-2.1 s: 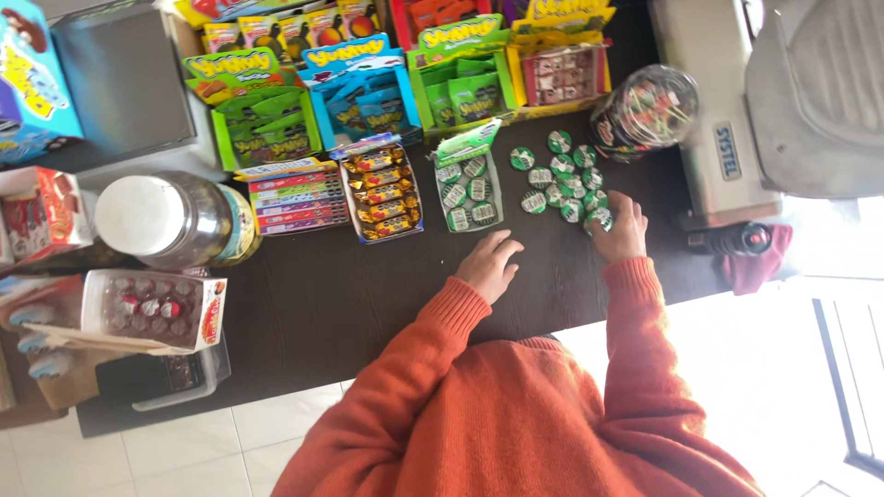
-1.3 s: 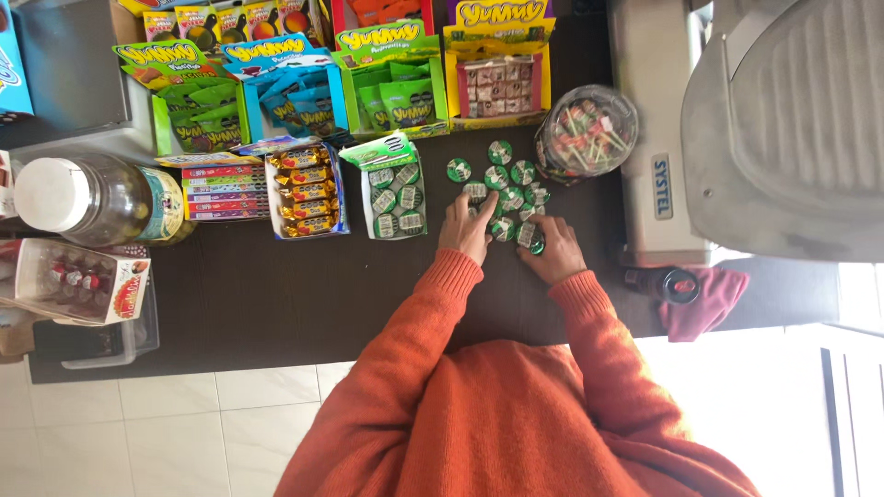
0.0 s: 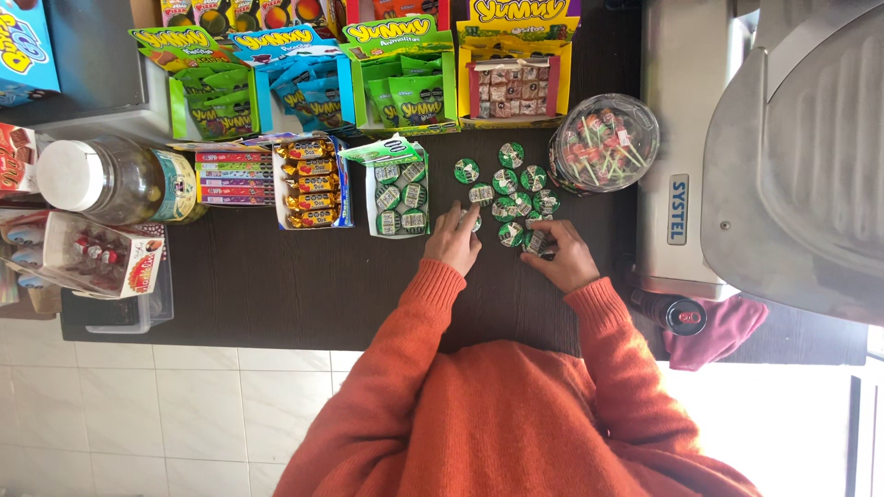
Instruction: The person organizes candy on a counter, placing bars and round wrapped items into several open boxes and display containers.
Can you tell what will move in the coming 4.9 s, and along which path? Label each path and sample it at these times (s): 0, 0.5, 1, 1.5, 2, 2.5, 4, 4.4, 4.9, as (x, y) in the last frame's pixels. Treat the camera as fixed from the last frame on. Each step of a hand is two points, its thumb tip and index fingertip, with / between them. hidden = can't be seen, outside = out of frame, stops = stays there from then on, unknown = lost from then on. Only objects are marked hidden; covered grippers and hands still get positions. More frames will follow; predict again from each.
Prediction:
round green mint pack: (470, 221) (481, 236) (443, 247) (390, 221) (386, 214) (383, 215) (386, 212) (395, 204) hidden
round green mint pack: (536, 242) (519, 244) (474, 244) (438, 204) (420, 177) stops
left hand: (471, 236)/(476, 205) (491, 247)/(489, 216) (455, 262)/(451, 228) (397, 230)/(390, 203) (392, 224)/(386, 196) (388, 226)/(383, 198) (394, 223)/(393, 195) (400, 213)/(401, 187) (408, 187)/(399, 174)
right hand: (522, 256)/(532, 223) (518, 254)/(521, 226) (470, 254)/(471, 227) (414, 206)/(422, 194) (422, 193)/(415, 179) (426, 194)/(424, 185) (419, 191)/(419, 176) (419, 188)/(428, 175) (417, 189)/(430, 178)

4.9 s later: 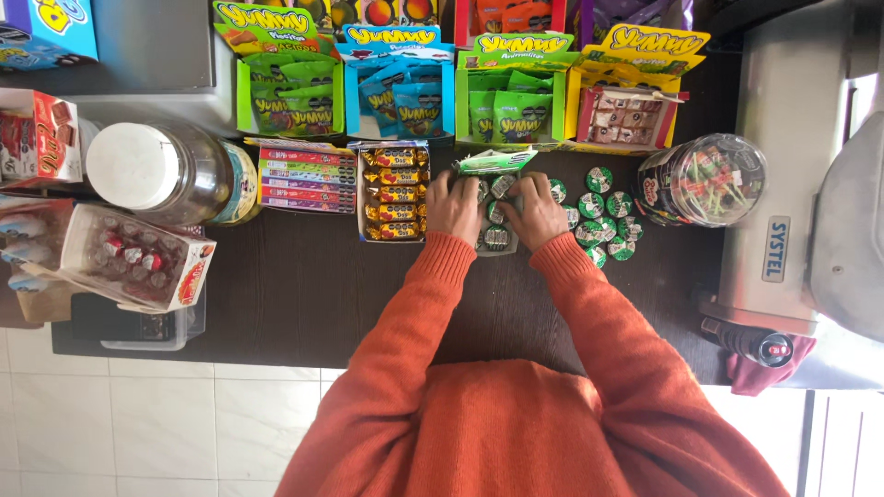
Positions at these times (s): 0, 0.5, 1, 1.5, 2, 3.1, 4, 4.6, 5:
round green mint pack: (569, 218) (569, 218) (569, 218) (569, 218) (569, 218) (569, 239) (580, 258) (583, 265) (572, 267)
left hand: (481, 201)/(476, 187) (495, 198)/(481, 184) (480, 195)/(473, 186) (473, 202)/(474, 196) (535, 270)/(535, 263) (569, 251)/(568, 227) (570, 271)/(584, 243) (574, 279)/(585, 252) (571, 277)/(577, 249)
right hand: (497, 205)/(514, 194) (502, 202)/(513, 192) (501, 200)/(512, 182) (503, 204)/(511, 184) (604, 249)/(622, 235) (608, 259)/(618, 249) (598, 260)/(606, 257) (582, 261)/(576, 266) (573, 260)/(564, 276)

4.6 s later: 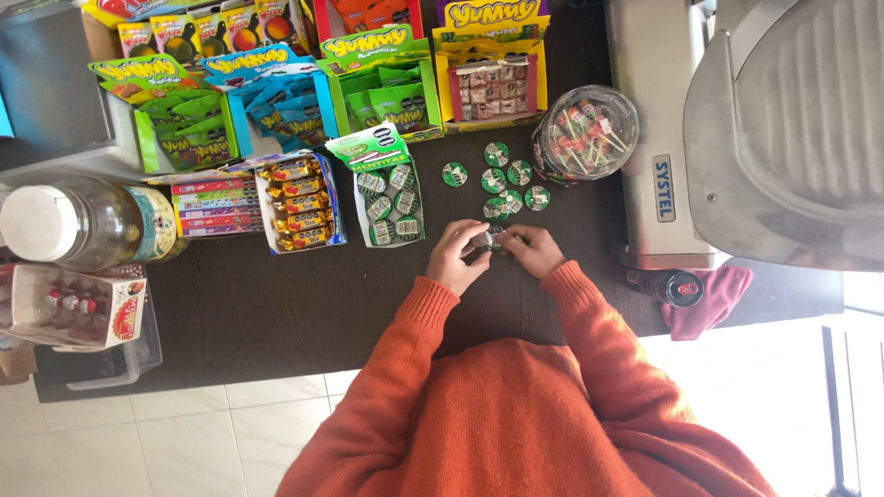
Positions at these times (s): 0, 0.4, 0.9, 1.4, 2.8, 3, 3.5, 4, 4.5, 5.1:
round green mint pack: (481, 239) (471, 241) (446, 237) (437, 234) (385, 205) (387, 206) hidden hidden hidden hidden
round green mint pack: (496, 210) (496, 210) (496, 209) (496, 213) (472, 228) (464, 226) (412, 202) stops
left hand: (488, 254)/(489, 226) (481, 253)/(479, 224) (459, 245)/(453, 218) (447, 241)/(441, 215) (388, 226)/(390, 201) (396, 223)/(391, 200) (392, 212)/(395, 198) (390, 227)/(386, 203) (378, 222)/(381, 209) (393, 224)/(385, 198)
right hand: (497, 234)/(496, 241) (481, 236)/(477, 252) (507, 236)/(502, 212) (488, 226)/(492, 201) (469, 246)/(461, 215) (455, 242)/(453, 208) (418, 219)/(402, 184) (420, 222)/(412, 198) (411, 222)/(413, 198) (410, 218)/(410, 198)

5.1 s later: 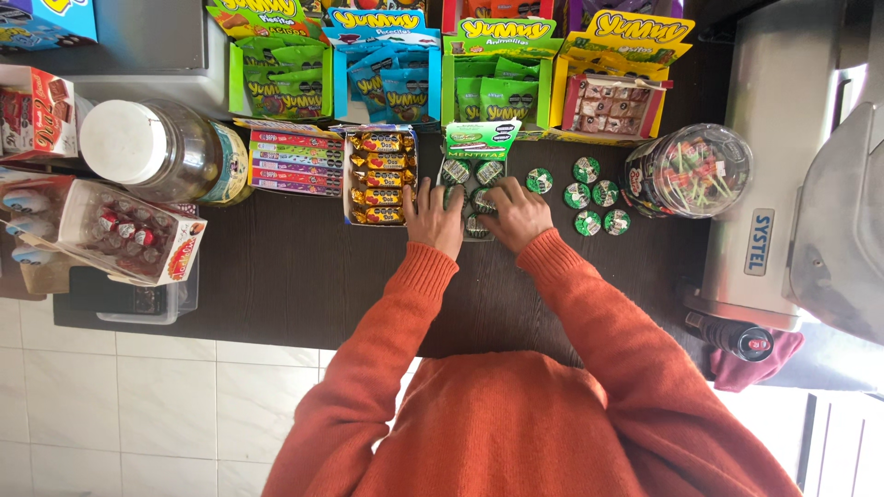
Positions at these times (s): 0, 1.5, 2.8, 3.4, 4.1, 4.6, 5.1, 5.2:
round green mint pack: (539, 181) (539, 181) (541, 190) (554, 222) (543, 222) (551, 236) (506, 246) (474, 233)
round green mint pack: (617, 221) (617, 221) (603, 233) (612, 245) hidden hidden hidden hidden
left hand: (458, 218)/(459, 191) (448, 214)/(459, 193) (541, 211)/(549, 197) (546, 232)/(554, 206) (532, 227)/(542, 202) (543, 241)/(547, 215) (499, 250)/(496, 225) (470, 239)/(462, 217)
right hand: (481, 217)/(488, 197) (487, 217)/(486, 194) (584, 236)/(597, 221) (613, 235)/(597, 226) (575, 224)/(576, 214) (560, 224)/(546, 232) (561, 211)/(574, 183) (560, 209)/(572, 185)

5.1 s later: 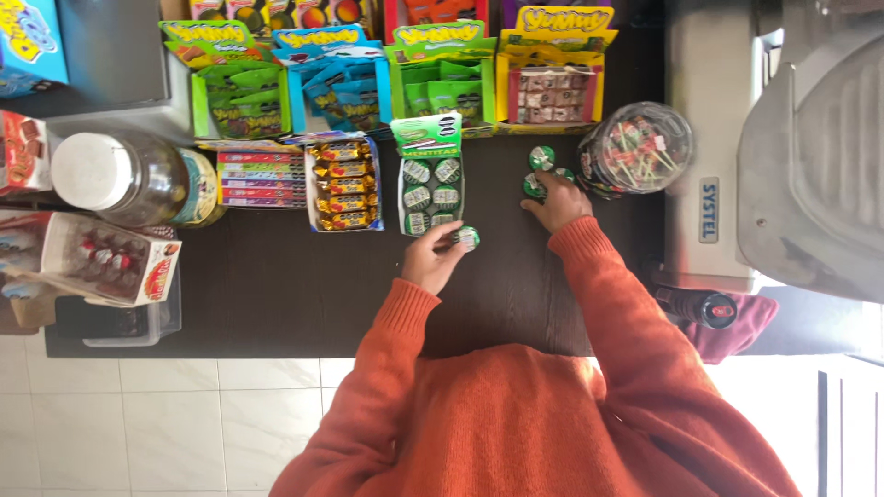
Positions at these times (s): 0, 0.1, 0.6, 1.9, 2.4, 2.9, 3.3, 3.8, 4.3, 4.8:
round green mint pack: (467, 237) (436, 229) (425, 218) hidden hidden hidden hidden hidden hidden hidden
round green mint pack: (535, 185) (534, 187) (539, 190) (470, 210) (460, 215) (465, 209) (459, 207) (451, 219) stops
left hand: (464, 244)/(459, 220) (436, 236)/(427, 216) (420, 223)/(424, 208) (435, 215)/(429, 199) (464, 223)/(456, 201) (447, 223)/(444, 202) (439, 212)/(444, 196) (431, 226)/(430, 217) (425, 211)/(430, 196) (423, 206)/(434, 177)
right hand: (526, 203)/(536, 175) (526, 201)/(535, 177) (536, 191)/(539, 183) (479, 205)/(471, 203) (463, 206)/(460, 211) (464, 215)/(465, 180) (457, 207)/(457, 191) (449, 222)/(449, 211) (462, 202)/(457, 195) (461, 208)/(453, 181)

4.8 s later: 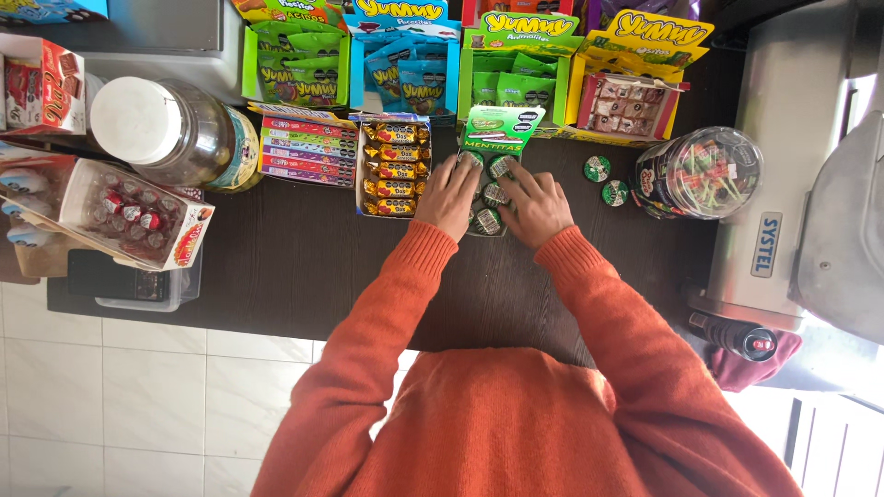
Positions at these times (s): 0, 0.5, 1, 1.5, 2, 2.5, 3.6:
left hand: (461, 200)/(478, 172) (463, 192)/(482, 163) (457, 190)/(466, 176) (491, 218)/(491, 194) (494, 217)/(492, 193) (460, 198)/(475, 171) (481, 206)/(485, 195)
right hand: (503, 208)/(500, 179) (503, 201)/(494, 171) (510, 200)/(508, 186) (516, 213)/(512, 191) (519, 212)/(513, 190) (523, 193)/(507, 168) (511, 211)/(501, 186)

